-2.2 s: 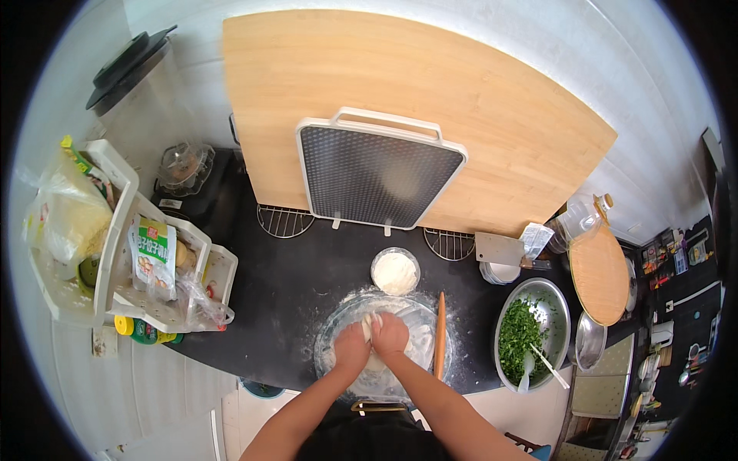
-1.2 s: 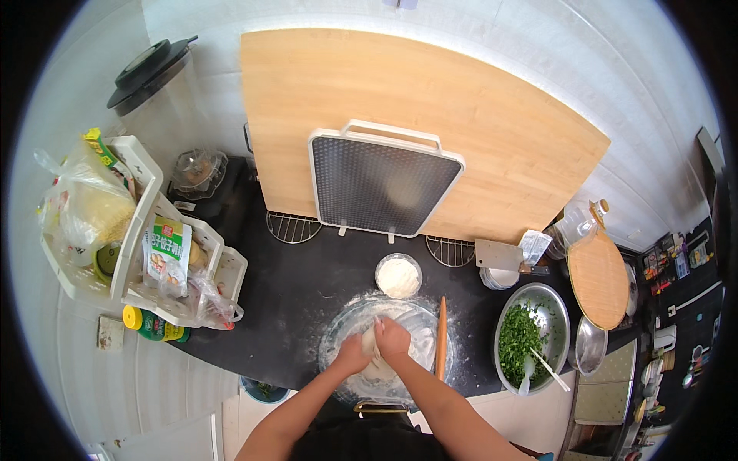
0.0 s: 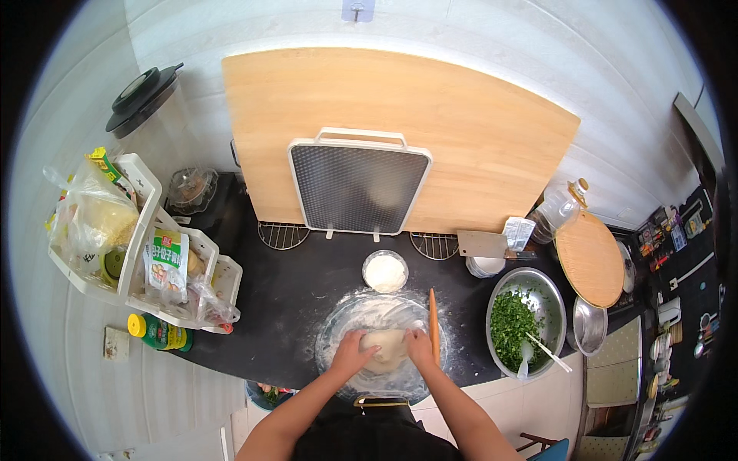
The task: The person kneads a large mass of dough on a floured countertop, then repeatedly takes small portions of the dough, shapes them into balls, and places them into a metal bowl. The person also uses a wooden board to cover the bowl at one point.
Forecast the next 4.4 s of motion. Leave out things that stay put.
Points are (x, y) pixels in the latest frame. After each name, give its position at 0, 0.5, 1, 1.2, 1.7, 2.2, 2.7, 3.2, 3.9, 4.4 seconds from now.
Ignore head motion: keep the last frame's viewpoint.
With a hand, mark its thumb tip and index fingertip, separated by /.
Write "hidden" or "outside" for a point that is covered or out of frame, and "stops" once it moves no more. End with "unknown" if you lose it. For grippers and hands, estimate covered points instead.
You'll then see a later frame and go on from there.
large dough mass: (384, 348) (371, 351) (362, 344) (368, 338) (361, 357) (379, 343) (383, 355) (365, 347) (367, 358) (376, 344)
left hand: (377, 348)/(363, 334) (365, 360)/(357, 346) (362, 346)/(354, 341) (371, 346)/(362, 341) (359, 362)/(356, 348) (372, 365)/(361, 358) (371, 364)/(369, 350) (360, 349)/(352, 348) (369, 364)/(364, 349) (379, 357)/(366, 354)
right hand: (408, 328)/(409, 334) (383, 331)/(384, 335) (363, 323)/(369, 321) (367, 309)/(374, 312) (360, 354)/(363, 344) (386, 312)/(392, 310) (386, 326)/(385, 333) (360, 339)/(366, 333) (363, 357)/(369, 346) (379, 311)/(387, 310)

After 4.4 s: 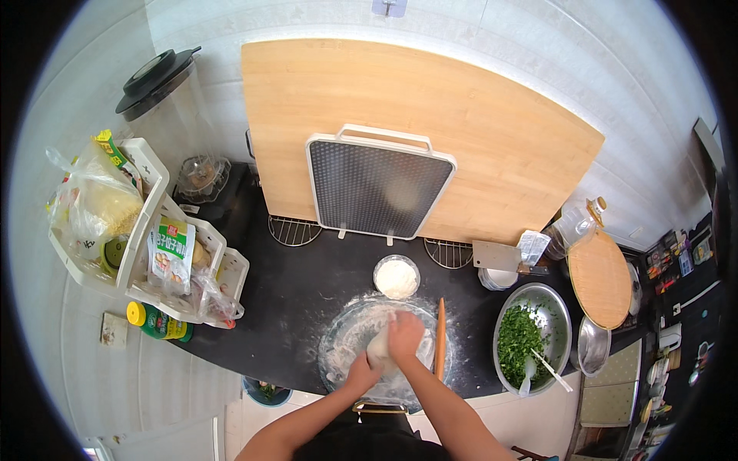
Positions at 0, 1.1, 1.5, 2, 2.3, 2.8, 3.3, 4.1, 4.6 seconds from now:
large dough mass: (382, 349) (378, 342) (373, 364) (387, 345) (390, 358) (372, 351) (384, 350) (365, 359) (373, 349)
left hand: (383, 363)/(370, 358) (376, 344)/(369, 338) (375, 369)/(374, 352) (389, 363)/(370, 355) (381, 366)/(378, 348) (365, 348)/(362, 343) (378, 343)/(371, 330) (363, 368)/(360, 355) (373, 357)/(366, 343)
right hand: (388, 317)/(396, 316) (377, 311)/(384, 321) (375, 359)/(376, 351) (403, 317)/(409, 320) (402, 331)/(403, 340) (369, 344)/(374, 339) (400, 328)/(399, 328) (372, 355)/(375, 351) (377, 346)/(380, 336)

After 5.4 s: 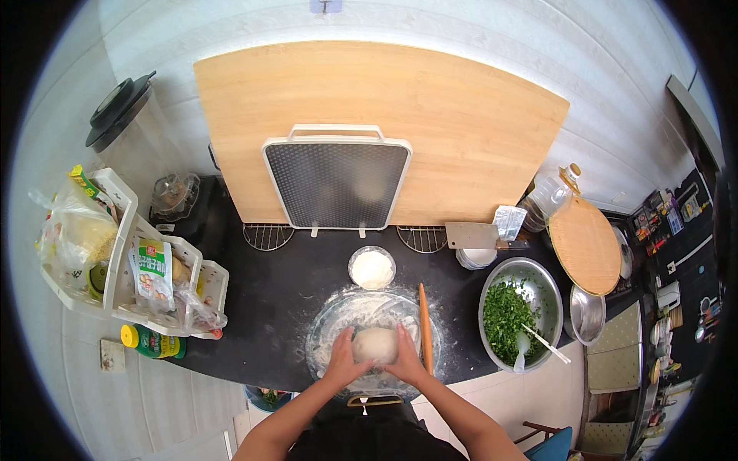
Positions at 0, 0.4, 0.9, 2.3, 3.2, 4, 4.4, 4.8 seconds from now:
steel cleaver: (475, 236) (475, 236) (472, 237) (399, 353) (380, 345) (375, 326) (394, 337) (418, 316)
left hand: (375, 361)/(353, 331) (380, 353)/(362, 324) (389, 359)/(379, 332) (379, 376)/(375, 352) (377, 372)/(379, 357) (374, 376)/(375, 359) (378, 376)/(366, 348) (385, 371)/(367, 337)
right hand: (383, 361)/(399, 326) (381, 361)/(386, 330) (501, 256)/(499, 240) (428, 378)/(431, 372) (406, 370)/(408, 369) (397, 355)/(400, 354) (416, 366)/(421, 365) (439, 352)/(449, 342)

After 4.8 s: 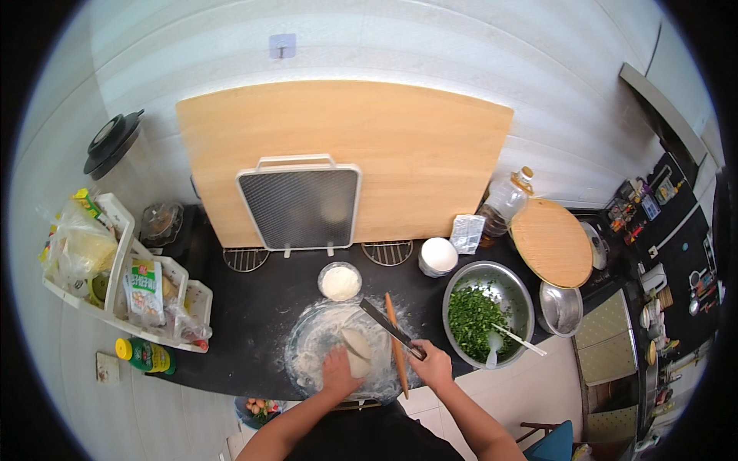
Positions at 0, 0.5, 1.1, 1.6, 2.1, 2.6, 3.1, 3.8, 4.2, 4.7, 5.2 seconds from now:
large dough mass: (353, 361) (352, 362) (344, 362) (344, 362) (344, 361) (356, 354) (468, 349) (560, 323) (564, 317) (545, 310) (543, 314)
steel cleaver: (384, 322) (434, 255) (425, 252) (432, 254) (438, 252) stops
left hand: (363, 378)/(342, 346) (363, 379)/(338, 348) (362, 379)/(327, 349) (362, 378)/(327, 350) (354, 376)/(331, 347) (358, 344)/(354, 337) (474, 366)/(459, 335) (561, 335)/(552, 307) (561, 331)/(561, 302) (532, 323)/(531, 312) (537, 322)/(535, 310)
right hand: (407, 353)/(417, 344) (454, 281)/(459, 264) (454, 262)/(452, 248) (461, 266)/(459, 252) (468, 259)/(468, 244) (412, 354)/(410, 332) (477, 346)/(456, 341) (566, 329)/(553, 311) (552, 331)/(559, 305) (541, 318)/(550, 303) (553, 304)/(554, 297)

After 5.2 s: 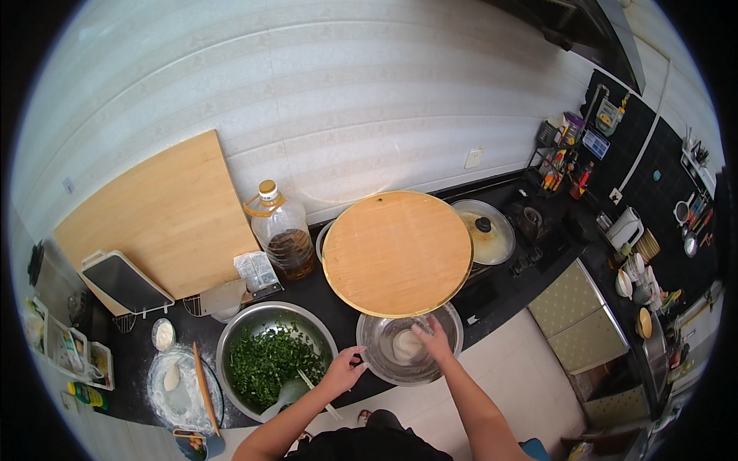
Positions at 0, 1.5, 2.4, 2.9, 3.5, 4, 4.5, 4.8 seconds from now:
small dough piece: (172, 378) (172, 378) (172, 378) (172, 378) (175, 374) (154, 385) (150, 390) (151, 393)
round wooden board: (397, 254) (395, 327) (401, 316) stops
wooden rolling pin: (204, 390) (204, 390) (204, 390) (204, 390) (203, 386) (206, 378) (198, 377) (198, 376)
left hand: (365, 366)/(362, 350) (340, 366)/(331, 359) (249, 393)/(245, 398) (173, 414)/(179, 418) (191, 388)/(187, 371) (169, 395)/(163, 382) (164, 400)/(159, 387) (164, 404)/(159, 390)
right hand: (413, 330)/(427, 316) (442, 384)/(441, 378) (413, 370)/(426, 356) (220, 404)/(216, 391) (212, 393)/(210, 378) (223, 394)/(223, 383) (212, 399)/(209, 383) (202, 402)/(210, 388)

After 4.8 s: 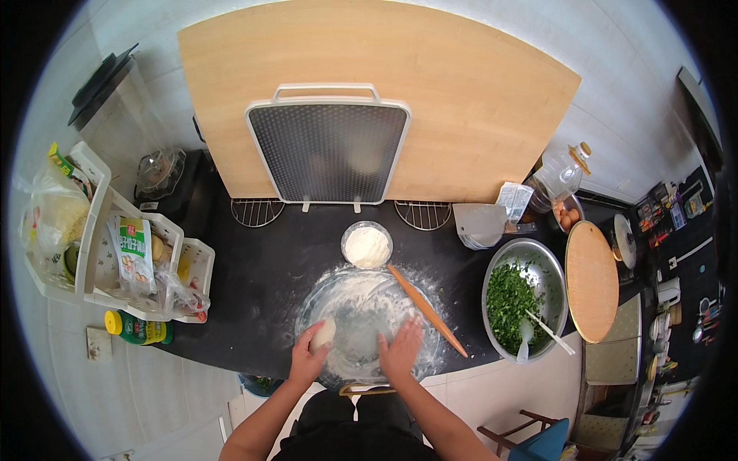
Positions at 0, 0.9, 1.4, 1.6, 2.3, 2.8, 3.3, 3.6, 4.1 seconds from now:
small dough piece: (324, 334) (290, 332) (285, 331) (295, 332) (364, 329) (341, 345) (363, 338) (365, 331) (369, 333)
left hand: (328, 345)/(321, 324) (298, 343)/(288, 322) (293, 341)/(283, 320) (302, 340)/(288, 316) (347, 342)/(343, 322) (328, 345)/(326, 327) (331, 344)/(330, 330) (333, 344)/(333, 330) (357, 342)/(352, 333)
right hand: (382, 338)/(406, 321) (353, 335)/(347, 313) (315, 369)/(308, 350) (322, 351)/(318, 332) (363, 339)/(364, 320) (346, 351)/(341, 334) (363, 347)/(357, 328) (353, 335)/(360, 308) (384, 322)/(389, 312)

